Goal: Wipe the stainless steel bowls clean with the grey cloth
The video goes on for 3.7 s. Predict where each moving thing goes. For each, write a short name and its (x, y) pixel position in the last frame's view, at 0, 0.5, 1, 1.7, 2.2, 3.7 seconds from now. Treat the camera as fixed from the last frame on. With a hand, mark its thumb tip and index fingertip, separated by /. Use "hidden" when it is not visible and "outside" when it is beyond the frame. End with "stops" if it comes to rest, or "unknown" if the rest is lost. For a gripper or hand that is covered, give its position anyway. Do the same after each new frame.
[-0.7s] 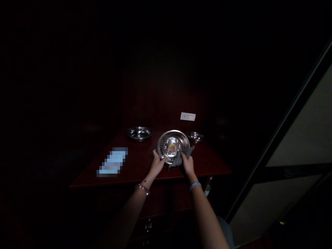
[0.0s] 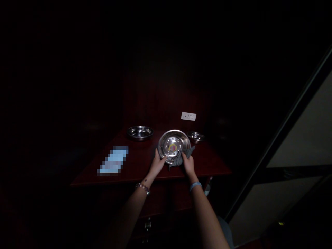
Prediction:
left hand: (167, 155)/(162, 146) (163, 150)/(163, 147) (170, 155)/(166, 148) (169, 157)/(169, 156) unknown

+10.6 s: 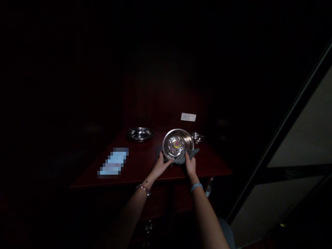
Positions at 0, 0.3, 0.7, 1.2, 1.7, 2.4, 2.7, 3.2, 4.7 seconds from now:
left hand: (173, 158)/(166, 149) (171, 158)/(168, 150) (163, 152)/(162, 148) (170, 157)/(166, 147) (164, 157)/(166, 152) (173, 161)/(164, 150) (172, 161)/(165, 151) unknown

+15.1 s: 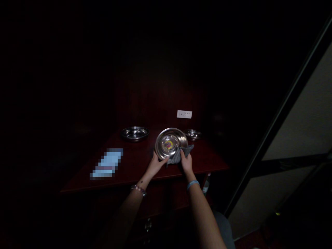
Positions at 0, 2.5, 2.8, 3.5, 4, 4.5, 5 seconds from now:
left hand: (169, 157)/(161, 146) (160, 150)/(159, 145) (171, 159)/(162, 149) (165, 152)/(160, 146) (163, 154)/(160, 146) (168, 156)/(160, 146) (159, 153)/(160, 149)

